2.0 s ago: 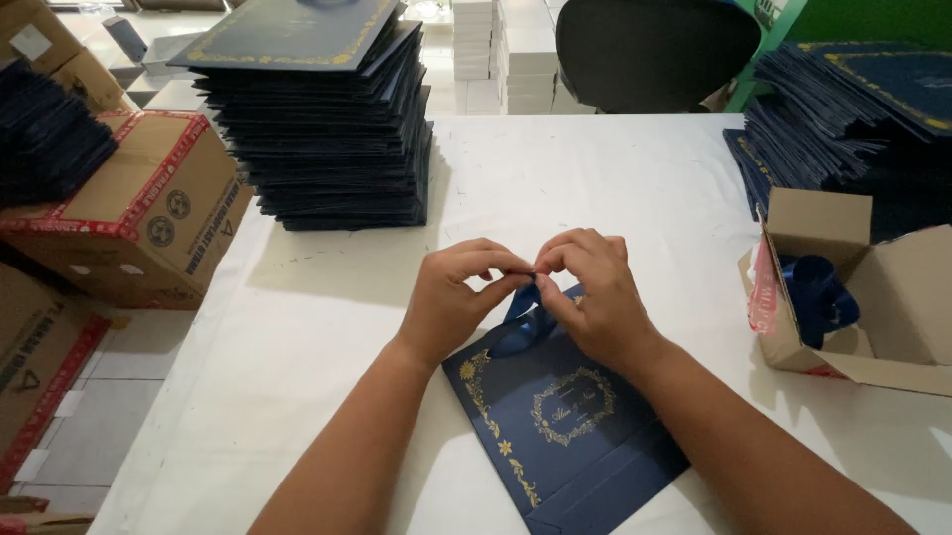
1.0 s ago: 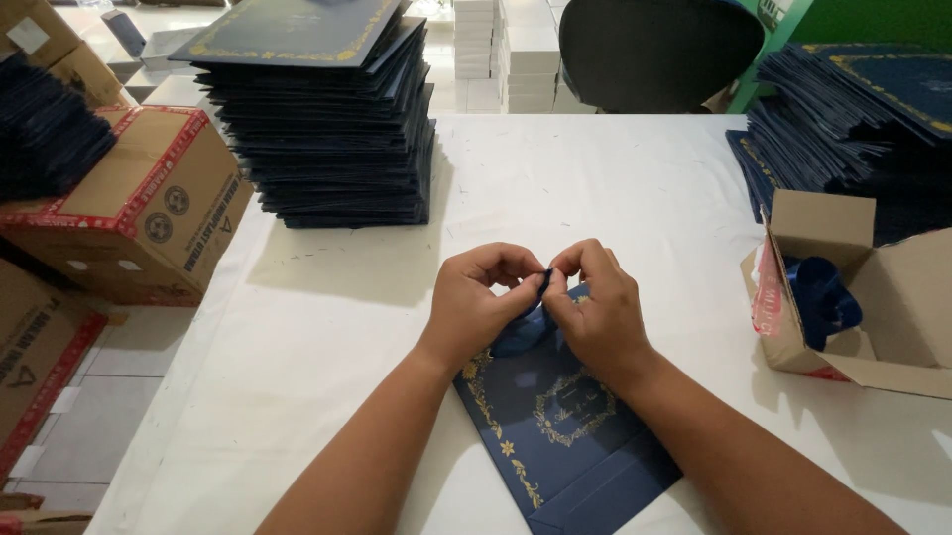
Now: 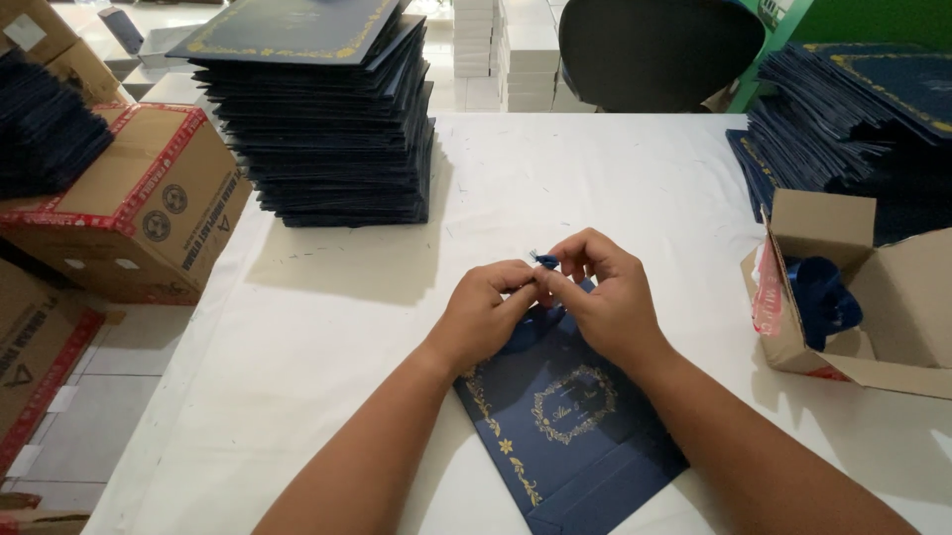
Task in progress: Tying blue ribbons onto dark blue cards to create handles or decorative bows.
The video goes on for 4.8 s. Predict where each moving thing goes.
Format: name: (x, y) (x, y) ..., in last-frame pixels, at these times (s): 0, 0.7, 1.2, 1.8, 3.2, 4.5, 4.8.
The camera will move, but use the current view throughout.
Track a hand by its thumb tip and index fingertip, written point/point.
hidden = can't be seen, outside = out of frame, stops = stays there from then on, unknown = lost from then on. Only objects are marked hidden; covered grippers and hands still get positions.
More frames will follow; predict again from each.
left hand: (546, 281)/(560, 293) (541, 294)/(559, 296) (559, 282)/(563, 268) (553, 281)/(562, 282) (551, 288)/(563, 288) (547, 285)/(556, 289) (546, 286)/(552, 287)
right hand: (542, 272)/(549, 269) (559, 275)/(564, 267) (547, 271)/(547, 255) (566, 259)/(562, 265) (552, 286)/(550, 279) (568, 260)/(566, 274) (563, 261)/(563, 271)

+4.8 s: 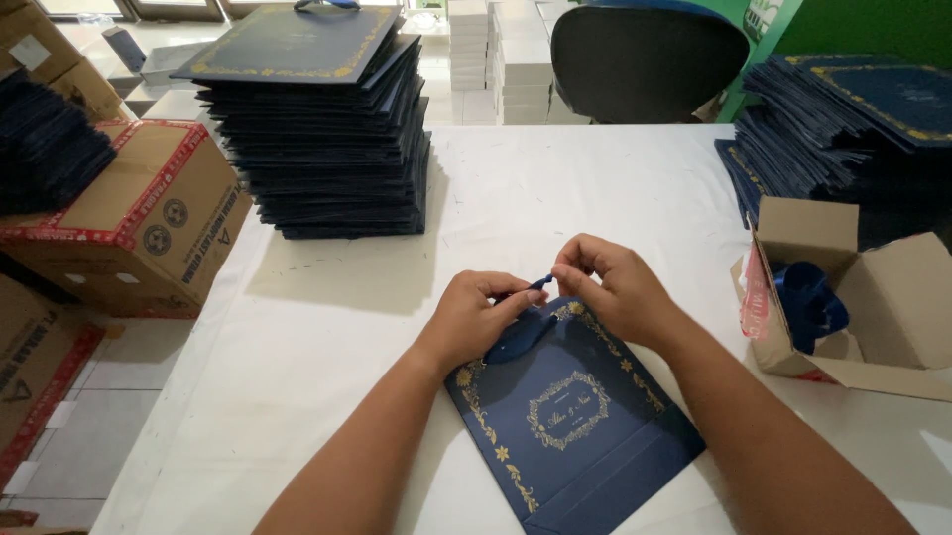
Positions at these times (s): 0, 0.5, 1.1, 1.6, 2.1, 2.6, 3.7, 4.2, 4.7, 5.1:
blue satin ribbon: (530, 308) (524, 310) (524, 310) (526, 313) (530, 311) (525, 316) (524, 319) (526, 320) (523, 302) (497, 280)
left hand: (538, 294)/(545, 294) (537, 289)/(538, 275) (540, 290)/(541, 281) (544, 290)/(538, 277) (544, 284)/(542, 280) (539, 287)/(537, 280) (539, 288)/(538, 278) (538, 295)/(535, 282) (528, 269)/(530, 267) (463, 239)/(464, 217)
right hand: (555, 269)/(555, 279) (543, 281)/(545, 287) (545, 281)/(547, 291) (544, 275)/(554, 287) (552, 267)/(554, 274) (540, 277)/(543, 279) (542, 282)/(542, 281) (543, 286)/(545, 287) (544, 273)/(539, 253) (533, 327)/(541, 300)

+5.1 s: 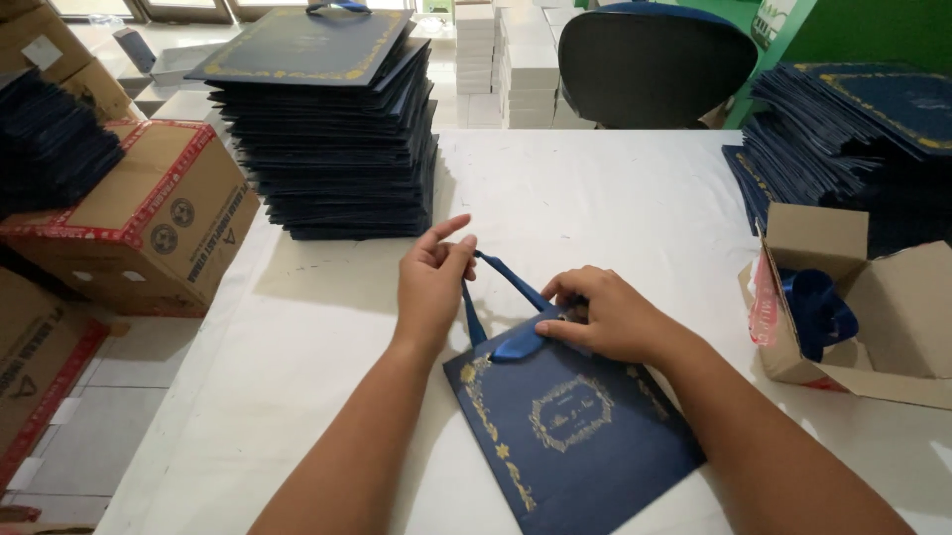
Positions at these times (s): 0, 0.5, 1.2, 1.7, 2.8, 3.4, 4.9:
dark blue paper bag with gold trim: (571, 415) (583, 402) (751, 523) outside (700, 481) (660, 458) (655, 340)
blue satin ribbon: (503, 282) (534, 275) (696, 435) (718, 437) (645, 413) (646, 477) (574, 249)
left hand: (470, 241)/(470, 219) (514, 262)/(502, 273) outside outside outside/(619, 533) outside (523, 282)/(519, 266)
right hand: (539, 330)/(547, 303) (584, 301)/(593, 272) (762, 534)/(774, 467) (782, 485)/(780, 453) (778, 455)/(734, 440) (681, 527)/(722, 532) (688, 450)/(691, 378)

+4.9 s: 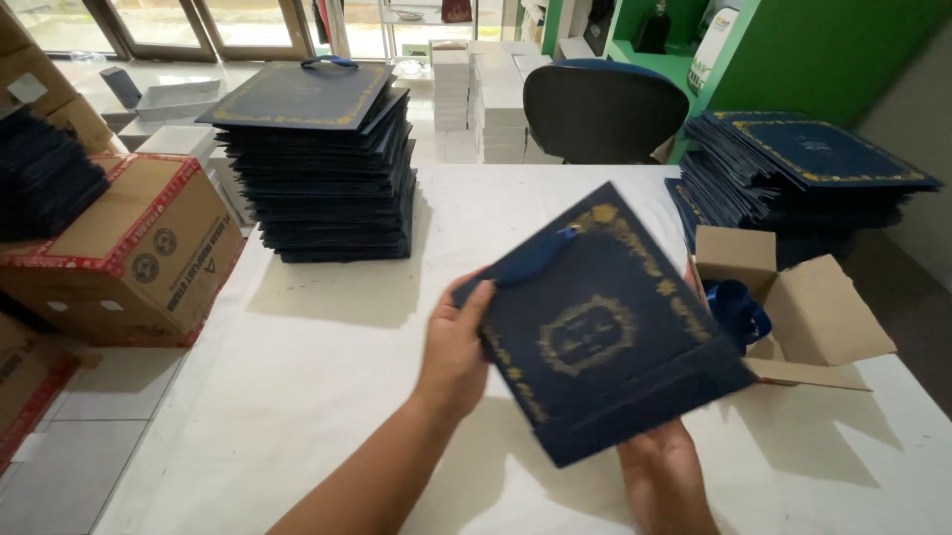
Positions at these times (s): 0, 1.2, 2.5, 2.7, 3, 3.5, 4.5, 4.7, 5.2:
dark blue paper bag with gold trim: (598, 330) (472, 211) stops
blue satin ribbon: (533, 259) (473, 175) stops
dark blue paper bag with gold trim: (823, 150) (823, 150) (823, 150) (823, 150) (802, 125) (608, 316) (528, 396) (528, 391) (510, 376)
blue satin ribbon: hidden hidden hidden hidden hidden hidden (731, 306) (756, 253) (496, 318)
left hand: (488, 284)/(485, 272) (471, 283)/(468, 302) (466, 298)/(470, 313) (468, 295)/(469, 311) (466, 291)/(473, 306) (411, 259)/(428, 264) (523, 380)/(527, 313) (527, 366)/(530, 304) (508, 353)/(513, 296)
right hand: (628, 422)/(635, 367) (449, 255)/(460, 220) (642, 154)/(678, 106) (760, 202)/(812, 119) (888, 146)/(878, 140) (617, 202)/(591, 201) (743, 320)/(747, 327) (799, 221)/(800, 223) (518, 341)/(511, 325)

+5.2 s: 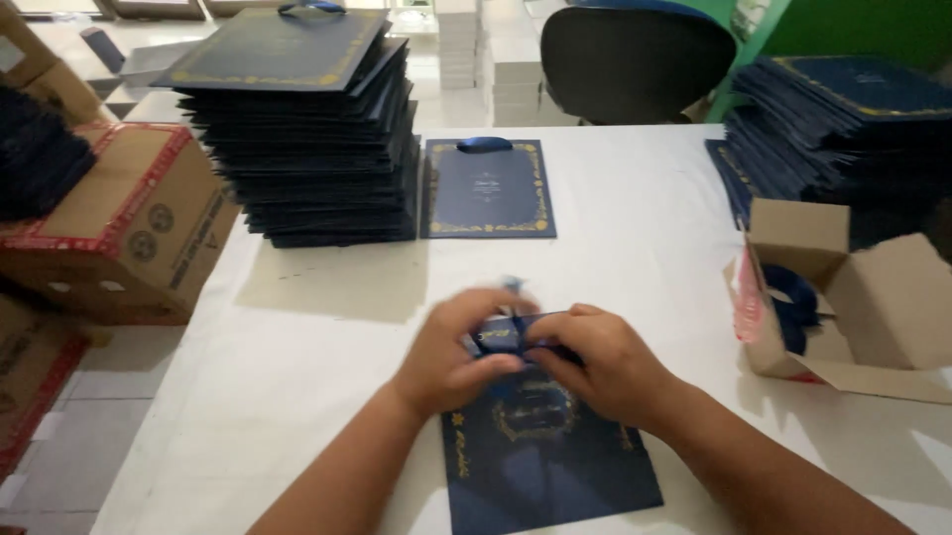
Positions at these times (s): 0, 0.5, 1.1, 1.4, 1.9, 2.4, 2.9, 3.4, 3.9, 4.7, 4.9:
blue satin ribbon: (509, 327) (550, 314) (596, 344) (605, 343) (590, 355) (596, 337) (628, 324) stops
left hand: (525, 377)/(530, 301) (475, 281)/(474, 320) (487, 301)/(496, 326) (526, 323)/(537, 323) (535, 333)/(532, 344) (488, 299)/(498, 305) (533, 335)/(526, 327) (537, 332)/(530, 321) (538, 332)/(542, 324) stops
right hand: (535, 353)/(527, 334) (612, 283)/(633, 281) (507, 380)/(530, 275) (524, 355)/(553, 273) (517, 374)/(536, 279) (534, 343)/(518, 325) (547, 337)/(551, 291) (532, 349)/(524, 311) (546, 331)/(541, 329) stops

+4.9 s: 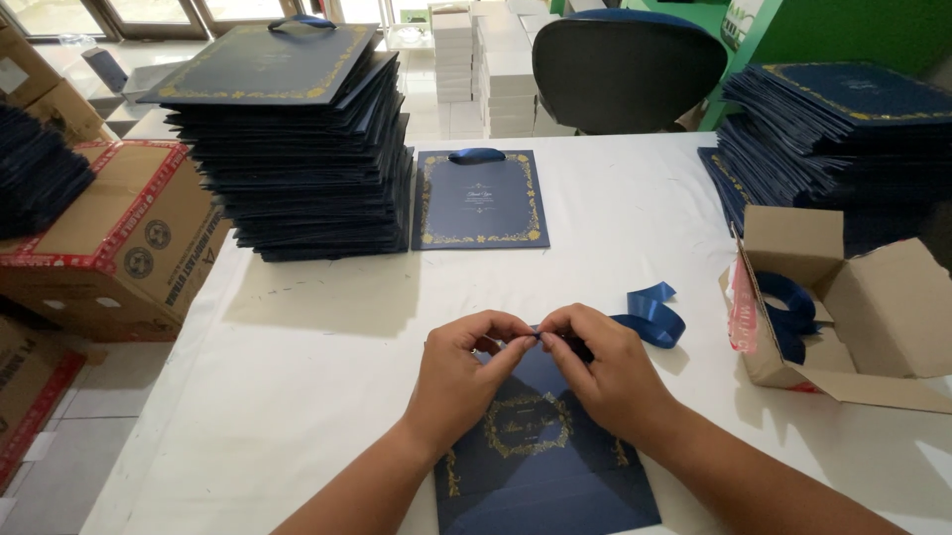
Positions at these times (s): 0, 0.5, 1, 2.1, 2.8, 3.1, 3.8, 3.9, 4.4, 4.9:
dark blue paper bag with gold trim: (534, 435) (534, 435) (534, 435) (534, 435) (524, 448) (516, 467) (523, 488) (524, 487) (523, 490) (526, 481)
left hand: (534, 339)/(537, 336) (523, 344)/(529, 342) (519, 348)/(538, 350) (525, 339)/(524, 345) (528, 365)/(533, 339) (512, 362)/(518, 353) (498, 366)/(519, 379) (498, 366)/(520, 377) (497, 371)/(519, 372) (505, 358)/(514, 353)
right hand: (546, 337)/(537, 335) (547, 346)/(537, 344) (549, 338)/(544, 333) (542, 342)/(541, 343) (554, 327)/(558, 328) (536, 368)/(541, 375) (536, 389)/(541, 393) (535, 390)/(542, 391) (529, 394)/(535, 393) (521, 387)/(532, 383)

